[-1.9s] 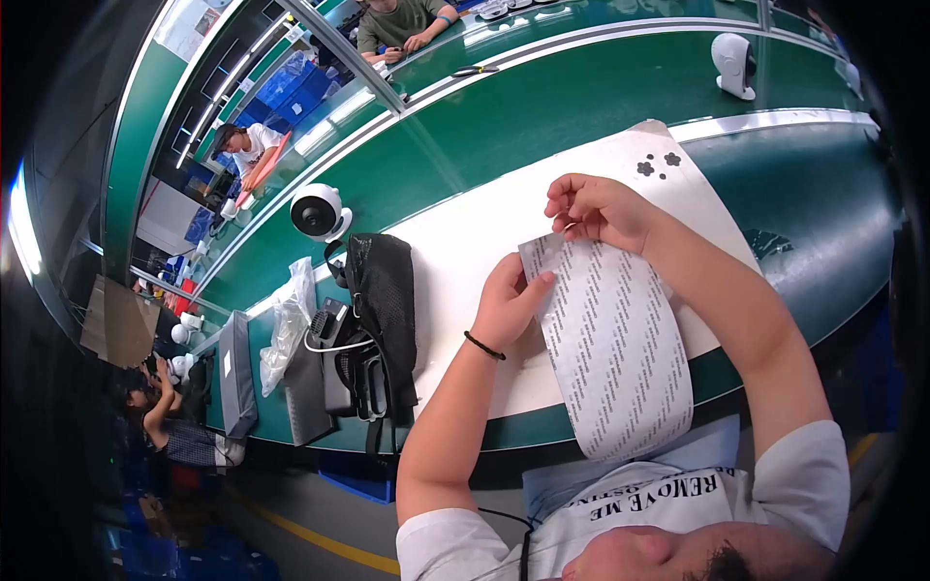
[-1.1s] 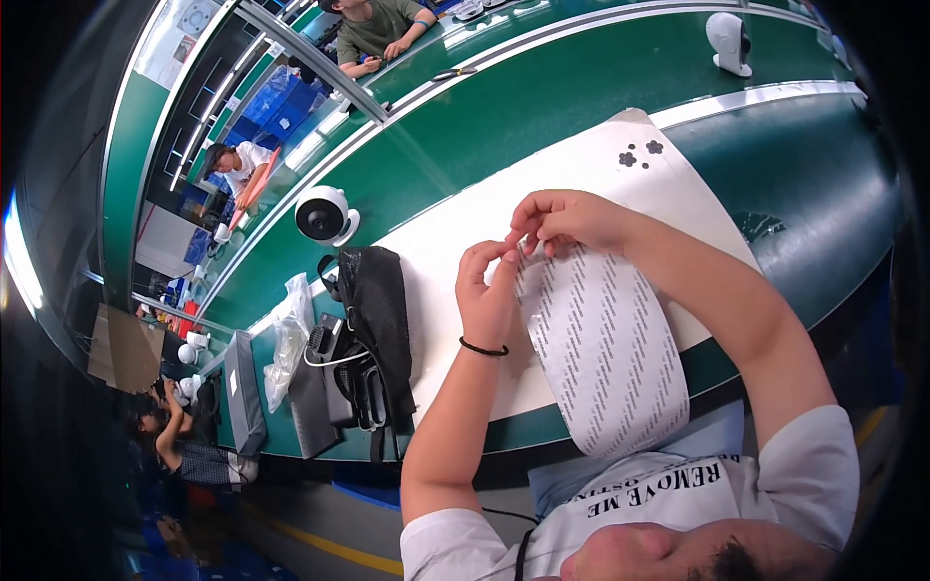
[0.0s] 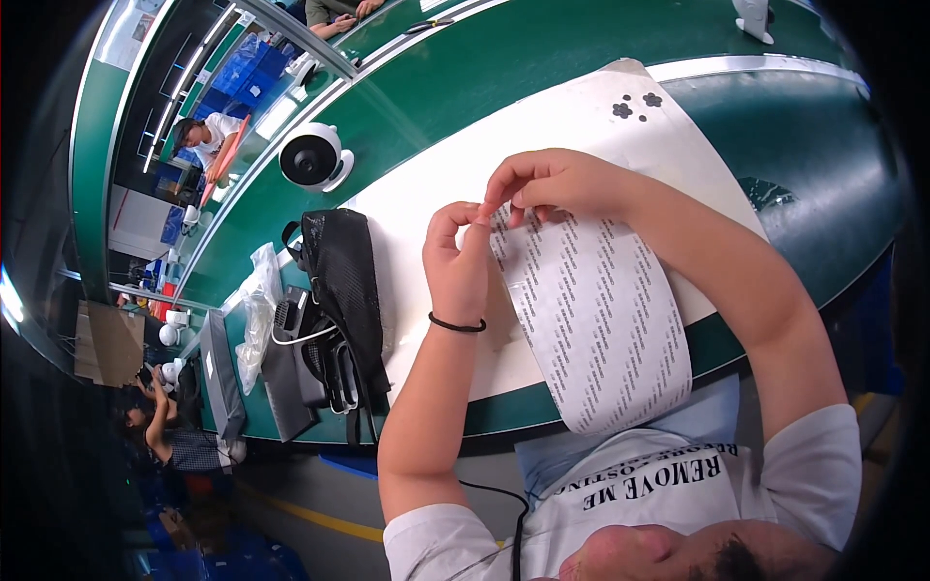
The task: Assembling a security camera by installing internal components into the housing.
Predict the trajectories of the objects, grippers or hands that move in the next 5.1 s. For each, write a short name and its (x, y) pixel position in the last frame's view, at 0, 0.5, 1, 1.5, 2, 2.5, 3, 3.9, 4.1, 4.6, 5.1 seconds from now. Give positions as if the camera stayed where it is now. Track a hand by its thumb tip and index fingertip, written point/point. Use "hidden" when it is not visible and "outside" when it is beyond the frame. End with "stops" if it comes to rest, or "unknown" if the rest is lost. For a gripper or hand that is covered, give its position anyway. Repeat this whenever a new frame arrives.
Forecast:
left hand: (480, 219)/(481, 216) (490, 227)/(486, 223) (499, 223)/(493, 215) (498, 227)/(495, 221) (499, 229)/(496, 222) (465, 219)/(453, 205) (465, 220)/(450, 202) (465, 221)/(440, 198) (462, 224)/(432, 199) (462, 229)/(432, 200) (458, 231)/(431, 205)
right hand: (525, 202)/(494, 205) (528, 172)/(501, 173) (530, 179)/(499, 179) (528, 185)/(501, 186) (526, 187)/(501, 186) (521, 192)/(480, 183) (516, 204)/(472, 194) (520, 226)/(470, 216) (515, 229)/(470, 221) (512, 236)/(465, 227) (512, 239)/(468, 228)

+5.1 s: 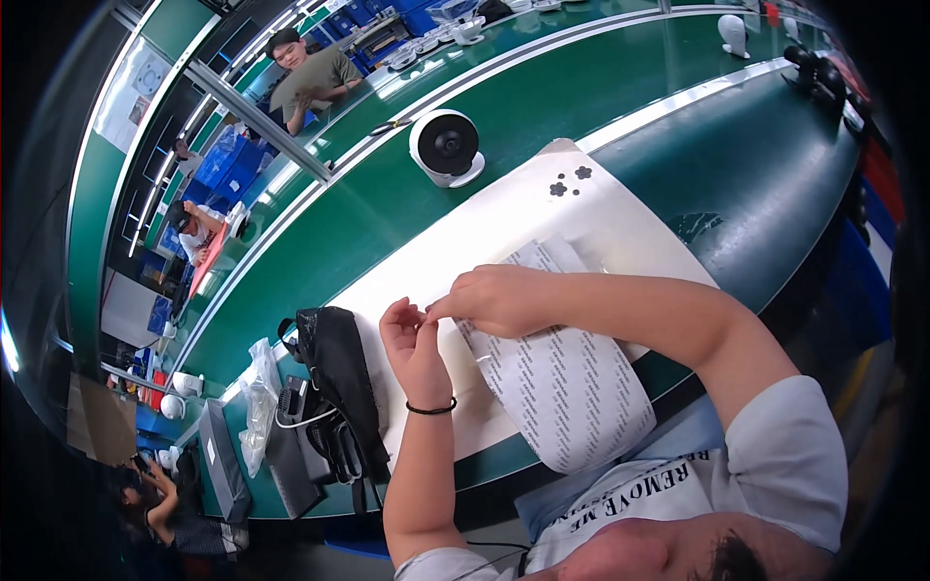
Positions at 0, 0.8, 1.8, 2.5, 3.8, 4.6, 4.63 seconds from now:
left hand: (431, 319)/(407, 299) (434, 317)/(410, 298) (438, 317)/(414, 295) (441, 316)/(419, 296) (442, 317)/(427, 298) stops

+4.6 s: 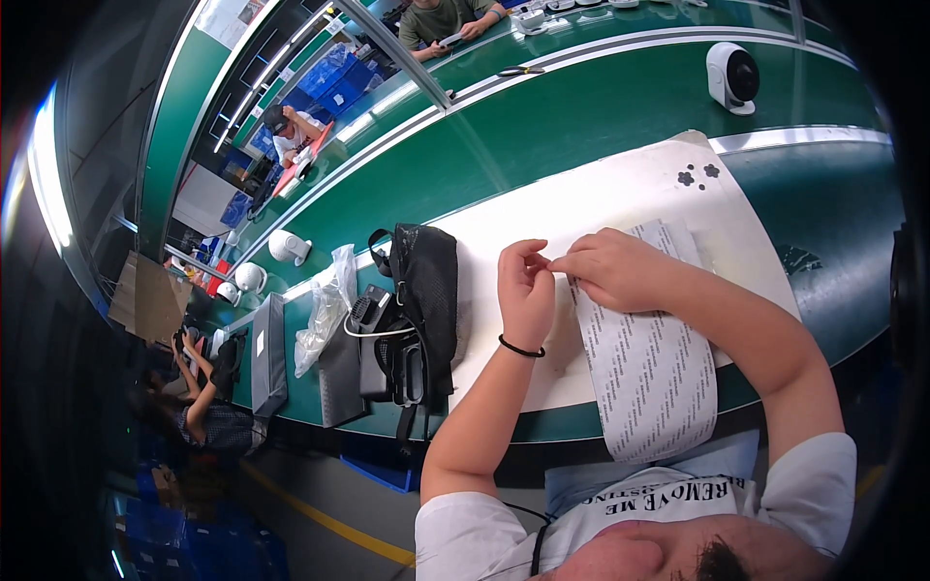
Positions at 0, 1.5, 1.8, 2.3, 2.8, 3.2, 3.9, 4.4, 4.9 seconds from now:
left hand: (543, 271)/(542, 247) (547, 270)/(530, 237) (555, 275)/(535, 235) (551, 273)/(519, 228) (552, 273)/(522, 229) (553, 273)/(524, 230) stops
right hand: (586, 282)/(561, 270) (583, 281)/(556, 256) (585, 274)/(560, 246) (584, 275)/(558, 244) (583, 277)/(558, 246) (583, 277)/(557, 246) (582, 279)/(559, 247) (584, 284)/(559, 254) (585, 284)/(559, 255)

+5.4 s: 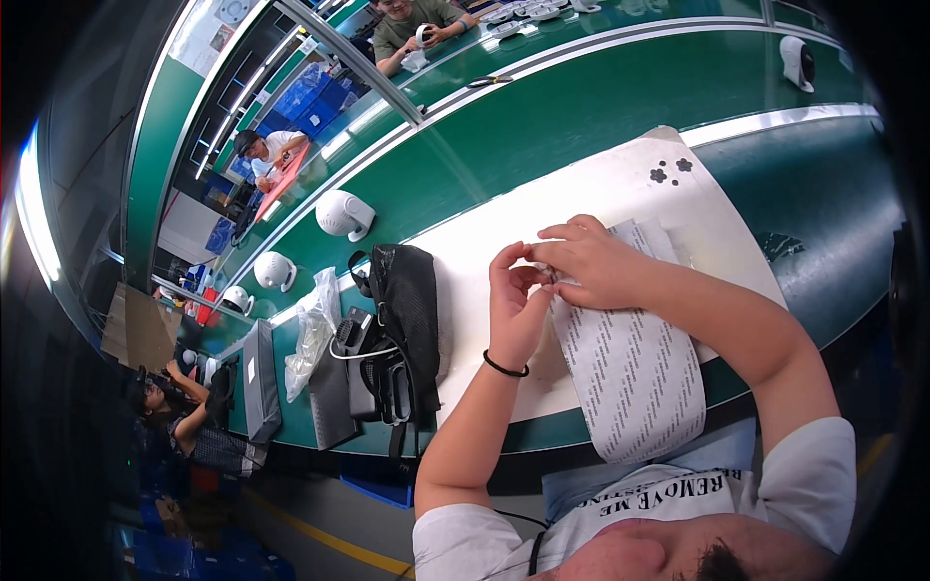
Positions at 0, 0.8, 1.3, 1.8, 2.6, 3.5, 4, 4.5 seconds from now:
sheet of adhesive pads with printed white backing: (629, 352) (629, 352) (629, 352) (630, 352) (629, 353) (621, 335) stops
white security camera: (344, 215) (344, 215) (344, 215) (344, 215) (344, 215) (429, 159) (439, 153) (457, 176)
right hand: (562, 286)/(538, 258) (562, 283)/(538, 257) (561, 282)/(532, 252) (562, 281)/(534, 252) (560, 281)/(532, 252) (634, 250)/(628, 219) (632, 260)/(623, 239) (638, 236)/(627, 224)

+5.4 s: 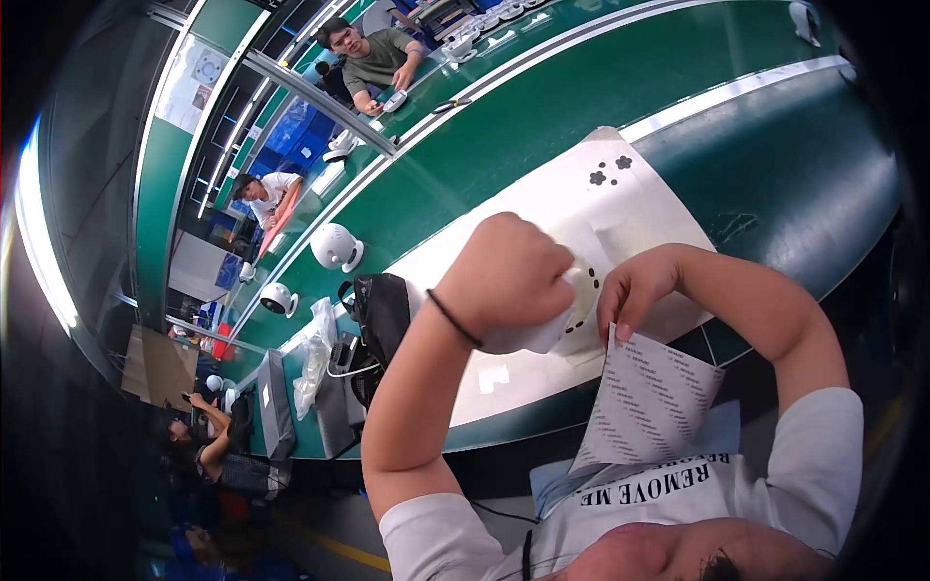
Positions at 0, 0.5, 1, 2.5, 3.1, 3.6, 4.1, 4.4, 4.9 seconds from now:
sheet of adhesive pads with printed white backing: (642, 399) (640, 402) (635, 407) (566, 386) (570, 391) (582, 391) (581, 390) (582, 393) (588, 415)
white security camera: (559, 302) (571, 278) (538, 282) (530, 286) stops
left hand: (553, 276)/(534, 277) (569, 291)/(547, 231) (547, 305)/(473, 247) (509, 397)/(501, 401) (491, 410)/(488, 404) (561, 384)/(545, 357) (553, 374)/(545, 363) (552, 379)/(541, 369) (562, 401)/(554, 382)
right hand: (621, 342)/(605, 350) (616, 348)/(600, 355) (613, 357)/(597, 363) (622, 380)/(582, 330) (588, 371)/(572, 334) (586, 372)/(584, 350) (587, 362)/(581, 343) (590, 362)/(567, 337) (598, 381)/(573, 375)

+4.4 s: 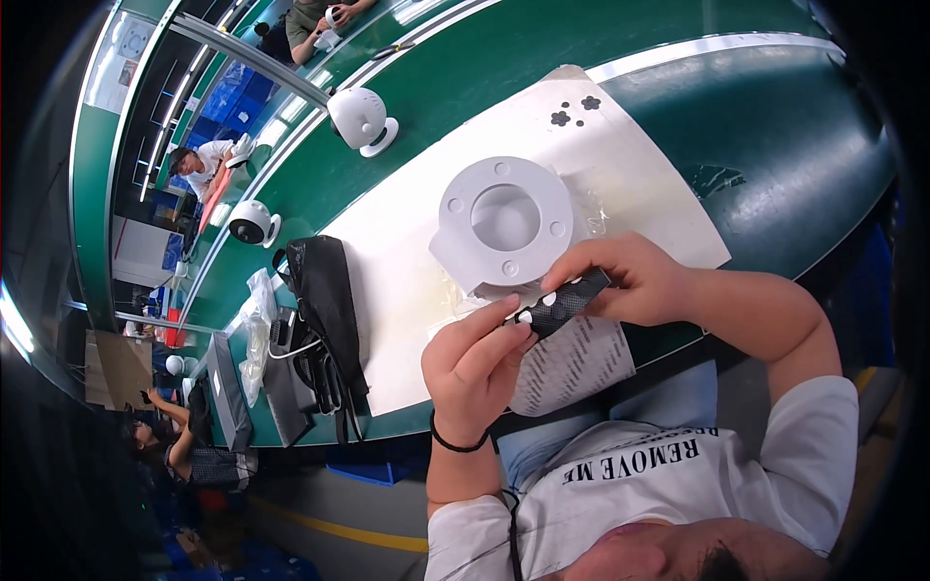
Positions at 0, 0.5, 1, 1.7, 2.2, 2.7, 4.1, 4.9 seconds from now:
sheet of adhesive pads with printed white backing: (567, 349) (577, 374) (581, 381) (570, 398) (564, 402) (565, 413) (517, 449) (517, 450)
small black round pad: hidden hidden hidden hidden hidden hidden (424, 145) (411, 265)
small black round pad: hidden hidden hidden hidden hidden hidden (426, 194) (349, 298)
left hand: (530, 334)/(519, 324) (546, 359)/(538, 339) (560, 374)/(547, 357) (538, 381)/(528, 378) (548, 399)/(511, 377) (546, 409)/(502, 397) (417, 246)/(408, 154) (343, 306)/(286, 245)
right hand: (573, 313)/(546, 285) (582, 334)/(556, 329) (579, 359)/(559, 341) (566, 373)/(547, 354) (570, 374)/(541, 366) (566, 373)/(555, 375) (519, 422)/(523, 404) (533, 410)/(530, 395)

